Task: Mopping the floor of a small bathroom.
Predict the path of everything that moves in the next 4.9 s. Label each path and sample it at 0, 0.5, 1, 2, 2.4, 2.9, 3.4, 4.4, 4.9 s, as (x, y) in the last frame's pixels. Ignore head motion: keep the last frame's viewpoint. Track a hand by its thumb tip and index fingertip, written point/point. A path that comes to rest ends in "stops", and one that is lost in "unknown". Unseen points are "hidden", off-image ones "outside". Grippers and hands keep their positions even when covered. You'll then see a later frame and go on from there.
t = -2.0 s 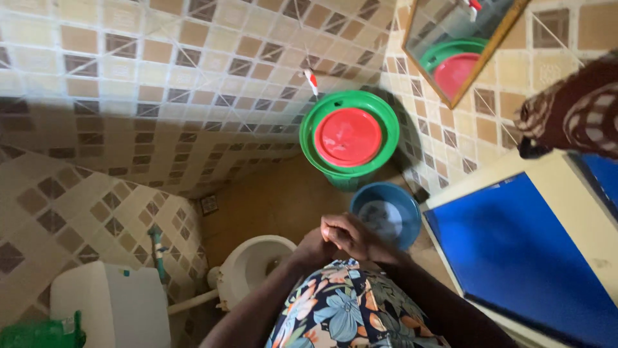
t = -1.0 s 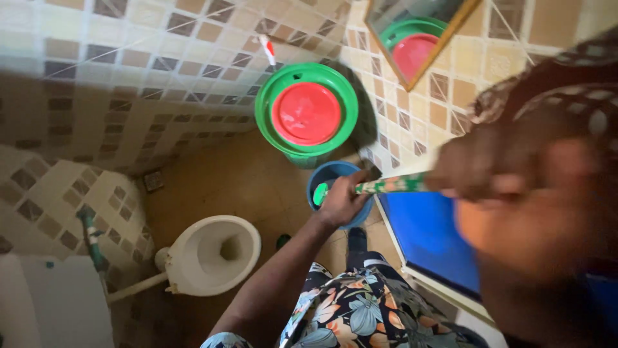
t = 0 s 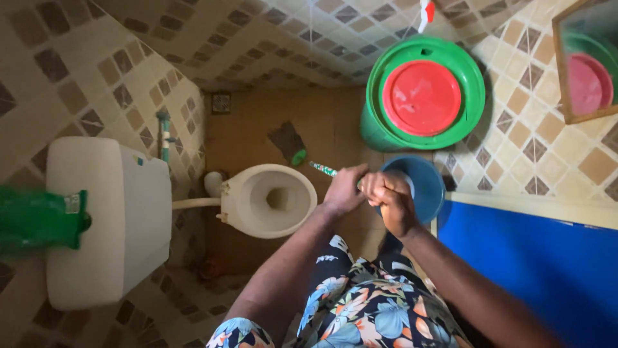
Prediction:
mop with green floral handle: (326, 170) (322, 162) (302, 157) (340, 105) (338, 96) (311, 71) (244, 113) (257, 94) (249, 82)
left hand: (371, 189)/(366, 175) (367, 181)/(358, 169) (348, 172)/(342, 165) (380, 133)/(376, 123) (386, 112)/(378, 106) (360, 97)/(353, 93) (288, 126)/(284, 126) (299, 103)/(295, 102) (291, 94)/(289, 95)
right hand: (380, 190)/(385, 200) (368, 175)/(374, 185) (356, 172)/(356, 181) (386, 112)/(388, 122) (385, 98)/(381, 100) (339, 73)/(351, 80) (270, 96)/(281, 101) (293, 82)/(291, 90) (268, 67)/(277, 74)

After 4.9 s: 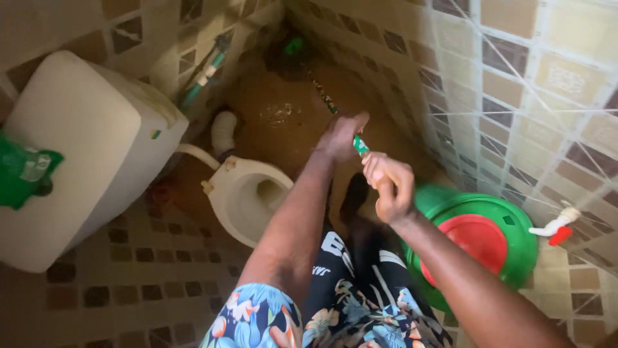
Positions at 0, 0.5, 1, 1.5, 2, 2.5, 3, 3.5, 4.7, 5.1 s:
mop with green floral handle: (334, 111) (337, 156) (328, 163) (326, 168) (391, 174) (417, 210) (445, 200) (401, 169) (342, 221) (438, 264)
left hand: (364, 139)/(360, 136) (368, 176)/(363, 172) (362, 178)/(358, 176) (356, 192)/(350, 188) (400, 196)/(388, 196) (411, 209)/(404, 204) (426, 209)/(418, 206) (401, 196)/(389, 189) (354, 224)/(347, 223) (440, 269)/(432, 263)
right hand: (377, 179)/(377, 187) (407, 249)/(414, 250) (386, 254)/(397, 257) (386, 267)/(398, 265) (392, 266)/(408, 270) (411, 267)/(423, 271) (402, 243)/(409, 249) (424, 274)/(426, 277) (394, 319)/(403, 317) outside

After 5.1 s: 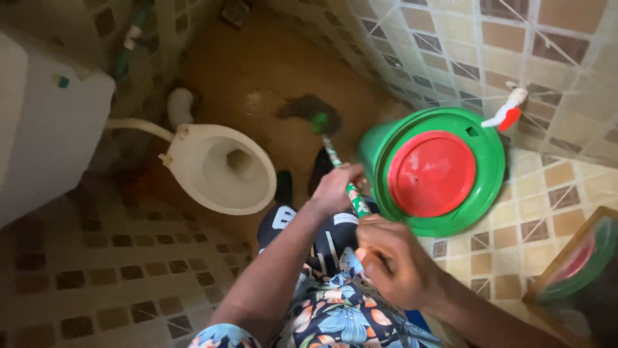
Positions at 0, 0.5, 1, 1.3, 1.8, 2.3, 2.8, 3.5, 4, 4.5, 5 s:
mop with green floral handle: (335, 161) (275, 199) (296, 264) (261, 264) (276, 287) (255, 277) (214, 302) (244, 341) outside outside outside
left hand: (363, 184)/(356, 181) (301, 217)/(299, 210) (307, 272)/(305, 265) (280, 279)/(283, 272) (286, 299)/(290, 290) (286, 279)/(288, 269) (254, 297)/(254, 291) (276, 335)/(273, 325) outside outside outside
right hand: (361, 253)/(375, 254) (304, 302)/(310, 299) outside outside outside outside outside outside outside outside outside

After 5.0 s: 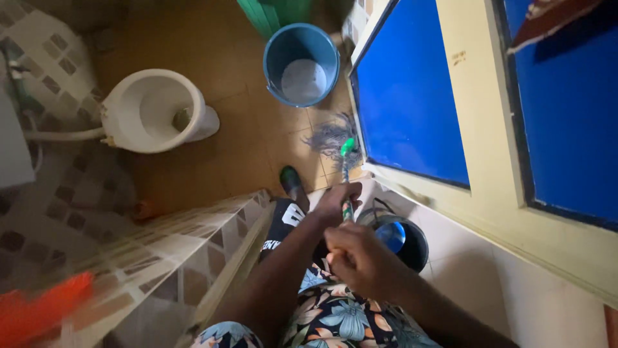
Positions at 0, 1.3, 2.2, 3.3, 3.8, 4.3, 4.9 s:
mop with green floral handle: (346, 180) (329, 54) outside outside outside outside (294, 14)
left hand: (359, 203)/(356, 197) (345, 72)/(332, 43) outside outside outside outside (297, 46)/(295, 22)

